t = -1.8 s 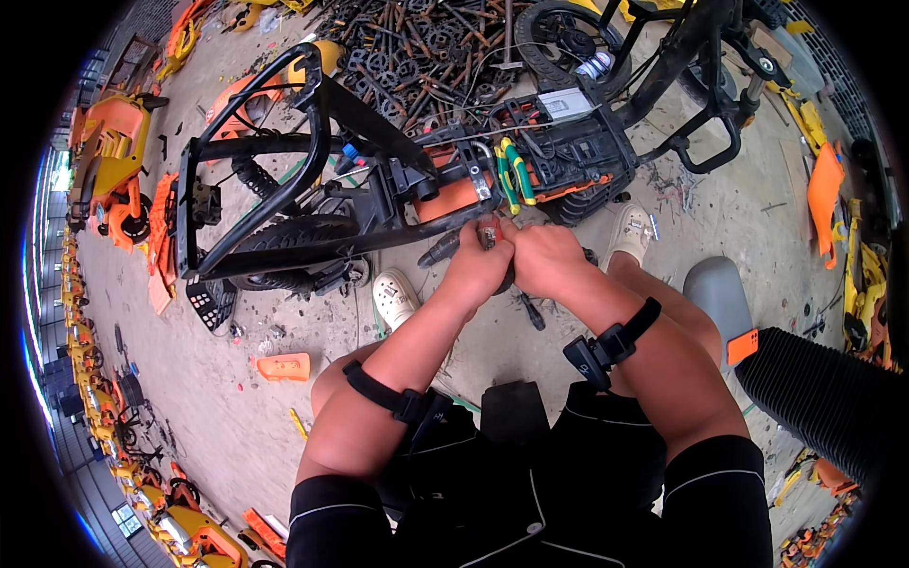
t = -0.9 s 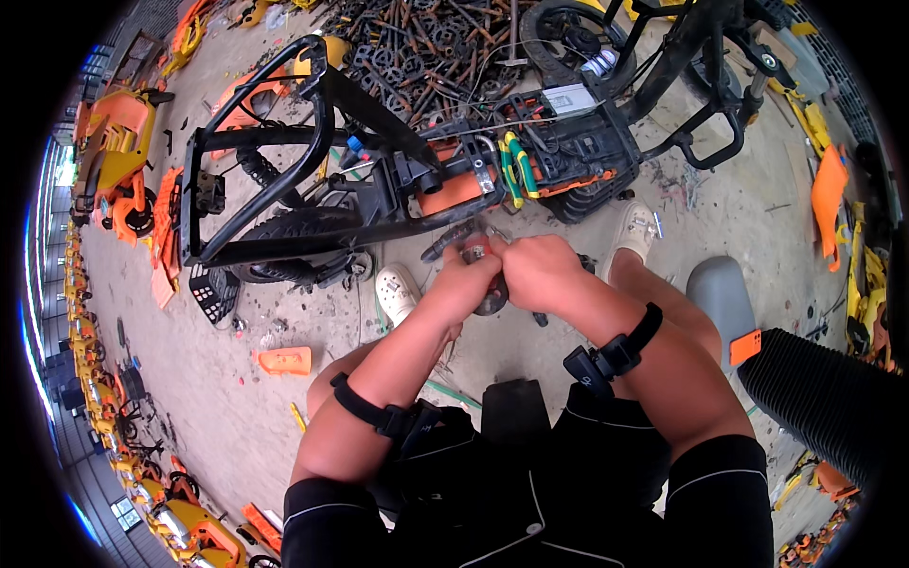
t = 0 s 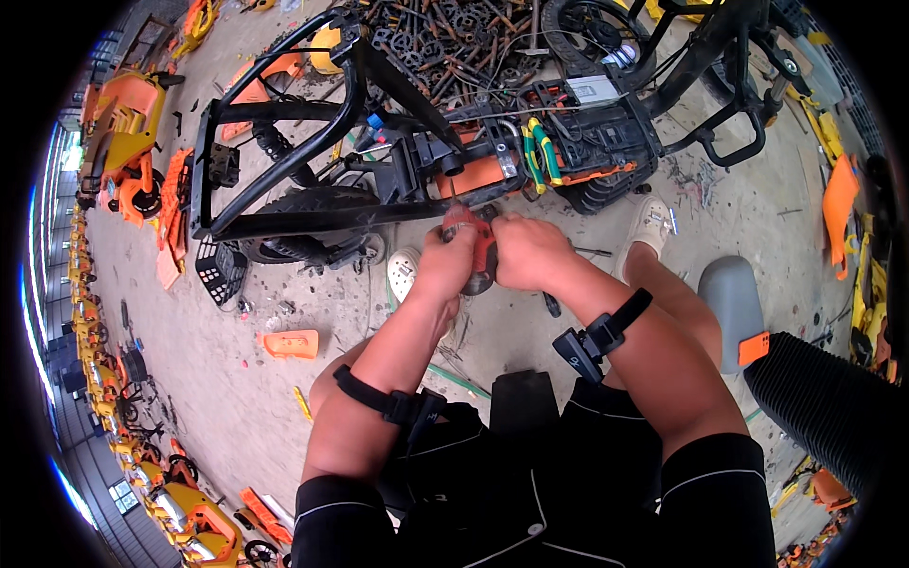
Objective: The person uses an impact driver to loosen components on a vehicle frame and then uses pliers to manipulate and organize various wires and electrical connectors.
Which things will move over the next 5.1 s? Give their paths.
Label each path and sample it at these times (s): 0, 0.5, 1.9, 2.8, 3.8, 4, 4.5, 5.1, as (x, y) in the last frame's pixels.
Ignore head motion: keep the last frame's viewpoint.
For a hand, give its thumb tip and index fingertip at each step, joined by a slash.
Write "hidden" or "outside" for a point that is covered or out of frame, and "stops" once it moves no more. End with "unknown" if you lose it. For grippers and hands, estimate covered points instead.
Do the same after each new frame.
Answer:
red and black impact driver: (473, 241) (476, 237) (467, 222) stops
right hand: (509, 259)/(506, 237) (505, 256)/(509, 237) (494, 247)/(500, 235) (499, 243)/(499, 233) stops

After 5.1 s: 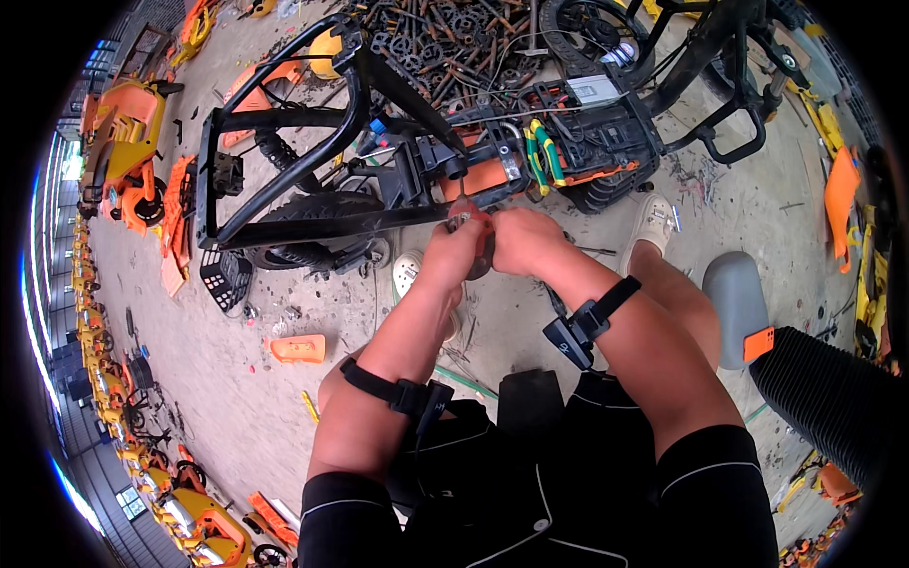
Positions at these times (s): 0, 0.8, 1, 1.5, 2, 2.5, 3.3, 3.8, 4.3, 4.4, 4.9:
red and black impact driver: (472, 223) (470, 224) (471, 221) (471, 221) (482, 245) (493, 241) (512, 238) (517, 234) (517, 229) stops
left hand: (477, 217)/(471, 222) (479, 220)/(470, 227) (479, 218)/(471, 224) (477, 221)/(471, 224) (494, 237)/(488, 240) (507, 238)/(494, 245) (530, 240)/(512, 240) (536, 239)/(516, 239) (535, 237)/(511, 233) (536, 236)/(513, 231) (511, 207)/(515, 213)
right hand: (506, 251)/(505, 239) (507, 248)/(505, 238) (508, 249)/(506, 239) (505, 250)/(504, 239) (518, 272)/(516, 257) (532, 276)/(529, 255) (549, 278)/(545, 256) (554, 273)/(549, 252) (554, 269)/(550, 249) (554, 268)/(552, 249) (538, 260)/(544, 238)

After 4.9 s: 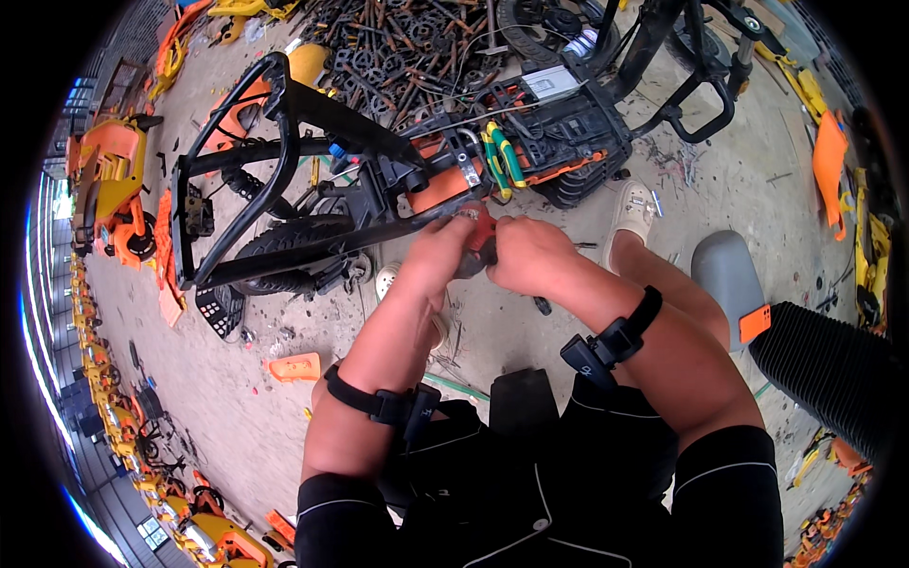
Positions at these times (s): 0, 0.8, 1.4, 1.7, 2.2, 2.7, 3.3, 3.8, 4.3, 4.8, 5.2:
red and black impact driver: (476, 231) (463, 205) (499, 201) (593, 136) (650, 140) (657, 153) (645, 146) stops
left hand: (468, 216)/(476, 221) (459, 171)/(447, 170) (413, 152)/(435, 159) (371, 169)/(364, 141) (309, 161)/(280, 133) (310, 157)/(286, 130) stops
right hand: (503, 266)/(509, 242) (445, 232)/(450, 224) (476, 232)/(478, 225) (575, 158)/(566, 150) (638, 132)/(625, 135) (647, 144)/(631, 146) (631, 138)/(620, 141) (628, 143)/(620, 147) stops

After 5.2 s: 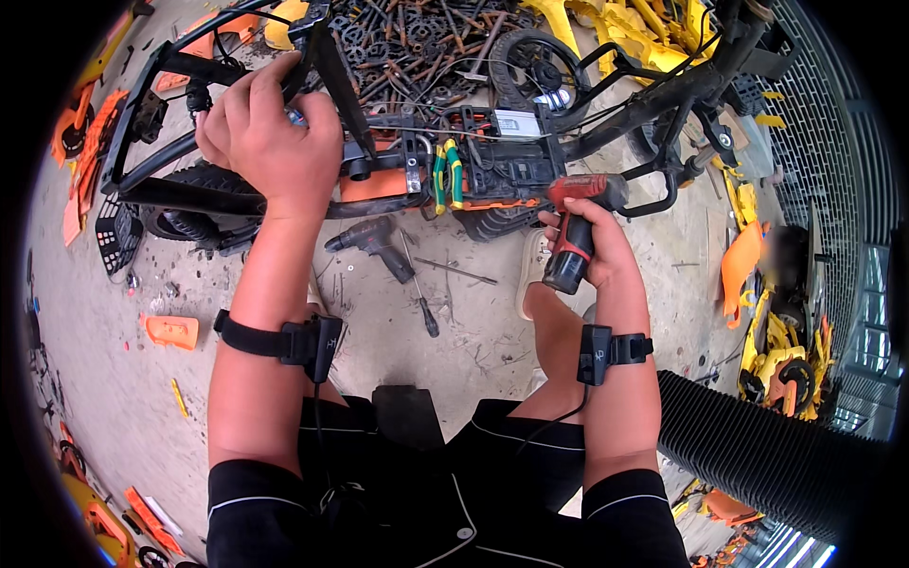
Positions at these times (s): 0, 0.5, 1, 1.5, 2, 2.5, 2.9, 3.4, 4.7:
red and black impact driver: (581, 209) (585, 212) (577, 200) (583, 174) (586, 171) (610, 195) (610, 202) (589, 181) (591, 194)
right hand: (570, 199)/(559, 199) (583, 190)/(564, 193) (567, 186)/(559, 190) (588, 176)/(576, 177) (594, 172)/(579, 176) (629, 184)/(607, 187) (627, 186)/(614, 189) (586, 180)/(575, 187) (588, 196)/(577, 197)

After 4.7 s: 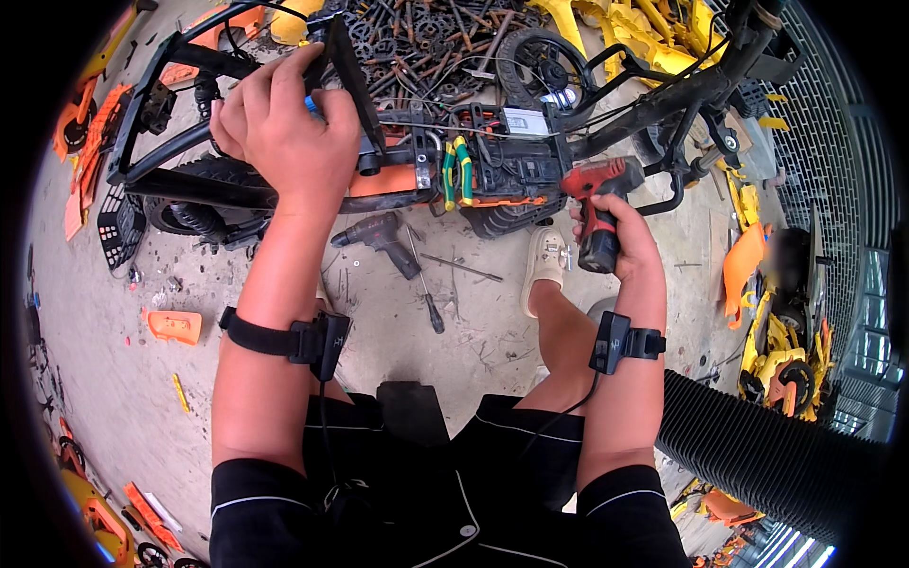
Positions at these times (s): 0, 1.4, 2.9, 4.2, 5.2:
red and black impact driver: (599, 193) (564, 198) (541, 192) stops
right hand: (596, 195)/(585, 195) (549, 194)/(541, 191) (522, 194)/(516, 198) stops

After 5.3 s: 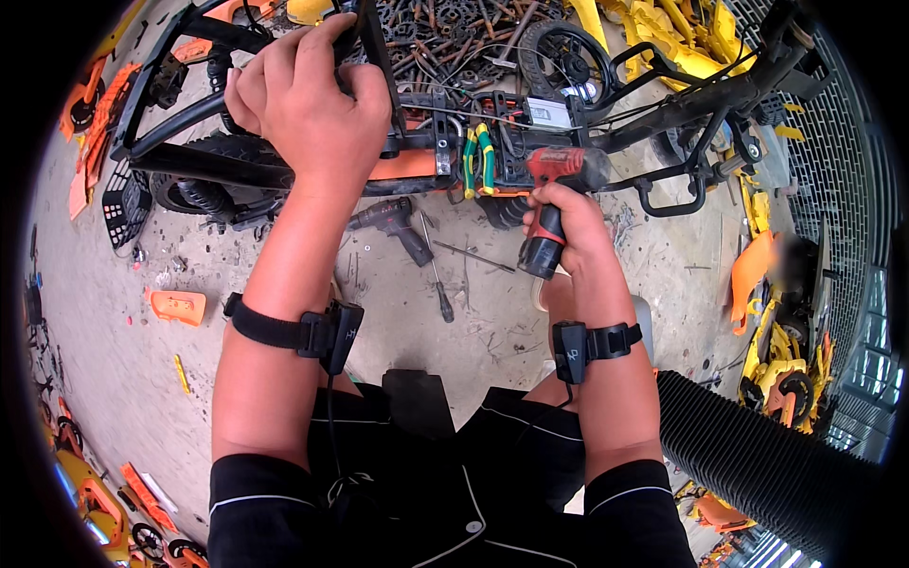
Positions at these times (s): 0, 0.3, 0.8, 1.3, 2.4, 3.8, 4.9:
red and black impact driver: (561, 185) (560, 185) (565, 186) (564, 190) (565, 187) (574, 190) (497, 221)
right hand: (539, 188)/(534, 193) (539, 190)/(533, 194) (546, 194)/(540, 196) (545, 195)/(539, 198) (549, 188)/(543, 190) (560, 189)/(552, 189) (506, 260)/(529, 198)

